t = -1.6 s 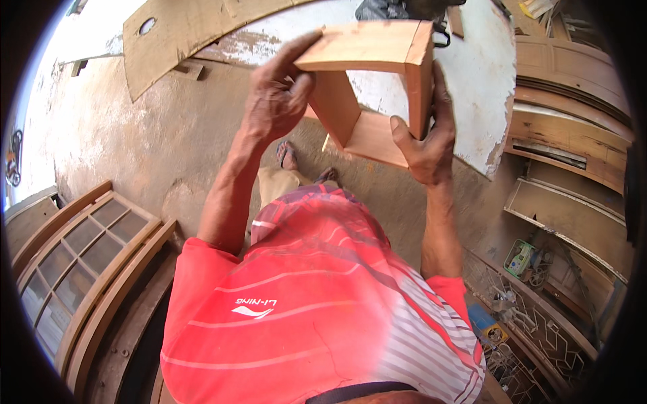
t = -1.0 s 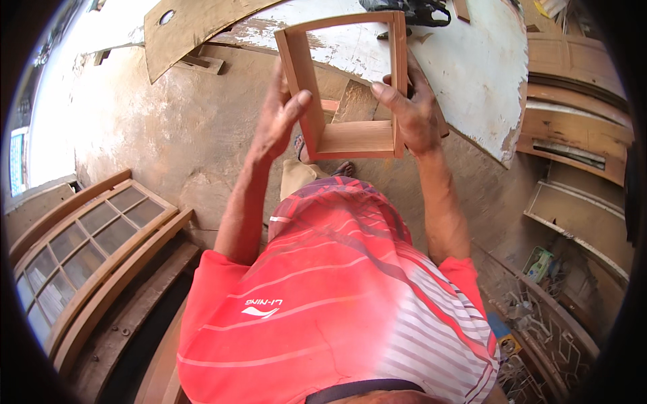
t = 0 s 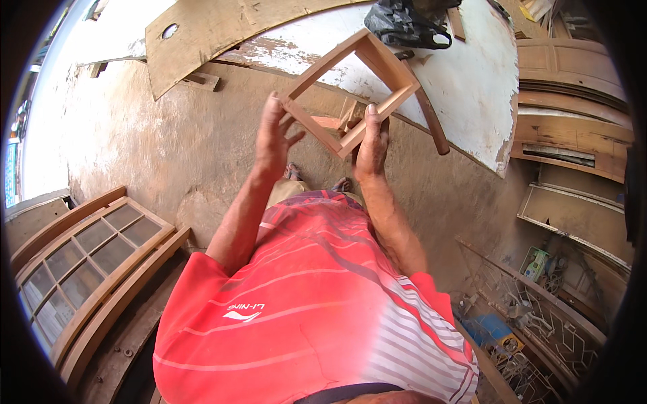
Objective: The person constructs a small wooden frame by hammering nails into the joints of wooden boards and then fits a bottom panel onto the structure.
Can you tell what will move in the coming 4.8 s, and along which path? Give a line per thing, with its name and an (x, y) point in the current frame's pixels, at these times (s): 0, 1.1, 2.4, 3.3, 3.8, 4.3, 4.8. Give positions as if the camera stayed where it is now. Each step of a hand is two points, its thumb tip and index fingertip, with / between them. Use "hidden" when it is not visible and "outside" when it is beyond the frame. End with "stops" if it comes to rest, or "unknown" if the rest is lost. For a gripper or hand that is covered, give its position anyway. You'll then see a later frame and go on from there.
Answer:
small rectangular wooden frame: (350, 93) (317, 76) (188, 70) (183, 63) (202, 57) (247, 53) (227, 75)
plywood sheet with a round hole: (222, 25) (222, 25) (222, 25) (222, 25) (222, 25) (212, 4) (248, 14)
left hand: (273, 101)/(277, 93) (274, 75)/(270, 75) (156, 115)/(178, 101) (150, 101)/(167, 91) (175, 110)/(182, 106) (191, 117)/(199, 113) (190, 129)/(210, 120)
right hand: (372, 111)/(367, 108) (370, 64)/(372, 73) (213, 37)/(230, 35) (209, 30)/(227, 34) (241, 33)/(254, 35) (290, 28)/(295, 26) (260, 37)/(266, 31)

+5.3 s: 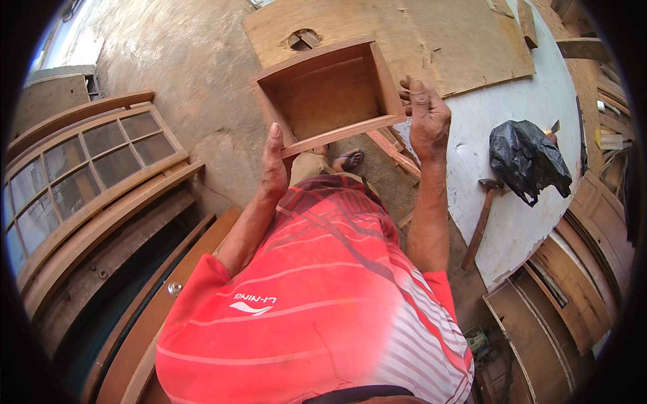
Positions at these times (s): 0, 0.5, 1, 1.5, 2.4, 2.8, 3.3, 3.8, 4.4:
small rectangular wooden frame: (329, 95) (294, 87) (311, 88) (331, 93) (333, 96) (335, 94) (335, 95) (337, 98) (353, 87)
left hand: (266, 129)/(286, 117) (233, 121)/(256, 109) (247, 125)/(262, 117) (263, 126)/(285, 120) (276, 133)/(296, 130) (268, 137)/(284, 127) (276, 135)/(296, 124) (281, 134)/(299, 120) (276, 141)/(273, 113)
right hand: (414, 86)/(410, 83) (439, 123)/(428, 120) (432, 123)/(428, 122) (379, 125)/(397, 98) (402, 109)/(396, 100) (398, 112)/(397, 97) (405, 110)/(396, 97) (395, 122)/(419, 96) (379, 131)/(393, 118)

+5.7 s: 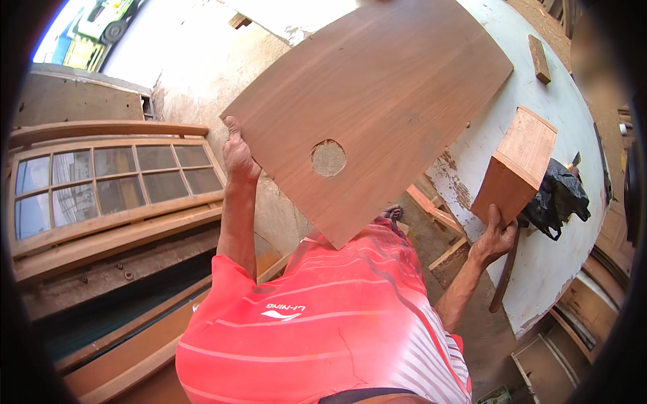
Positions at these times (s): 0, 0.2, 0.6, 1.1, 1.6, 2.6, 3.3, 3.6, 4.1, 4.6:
small rectangular wooden frame: (516, 167) (496, 155) (385, 126) (349, 122) (320, 115) (318, 112) (323, 119) (324, 118) (325, 108) (316, 97)
plywood sheet with a round hole: (374, 106) (379, 117) (396, 96) (415, 72) stops
left hand: (226, 120)/(246, 110) (251, 129)/(270, 121) (298, 120)/(305, 115) (275, 118)/(301, 118) (264, 122)/(288, 115) (275, 124)/(297, 120) (279, 131)/(293, 123) (282, 130)/(300, 126) (277, 127)/(256, 116) (285, 99)/(312, 95)
right hand: (495, 205)/(502, 205) (480, 205)/(495, 204) (395, 176)/(410, 165) (385, 158)/(371, 143) (365, 128)/(353, 117) (356, 92)/(371, 65) (378, 97)/(391, 83) (368, 90)/(382, 84) (363, 80)/(371, 69) (312, 149)/(309, 113)

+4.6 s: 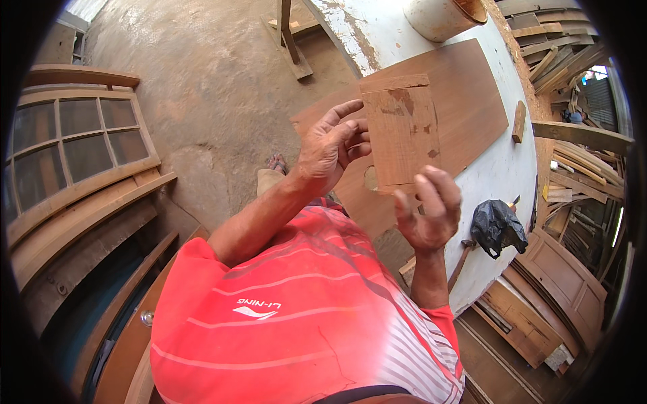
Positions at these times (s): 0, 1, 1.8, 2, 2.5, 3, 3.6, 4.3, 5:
small rectangular wooden frame: (400, 134) (359, 127) stops
left hand: (347, 110)/(361, 107) (303, 131)/(288, 120) (323, 142)/(291, 127) (319, 137)/(294, 128) (315, 134)/(290, 126) (324, 141)/(292, 129) (316, 134)/(293, 128) (316, 139)/(297, 126) (316, 140)/(293, 122)
right hand: (386, 193)/(419, 171) (378, 168)/(371, 149) (409, 118)/(409, 105) stops

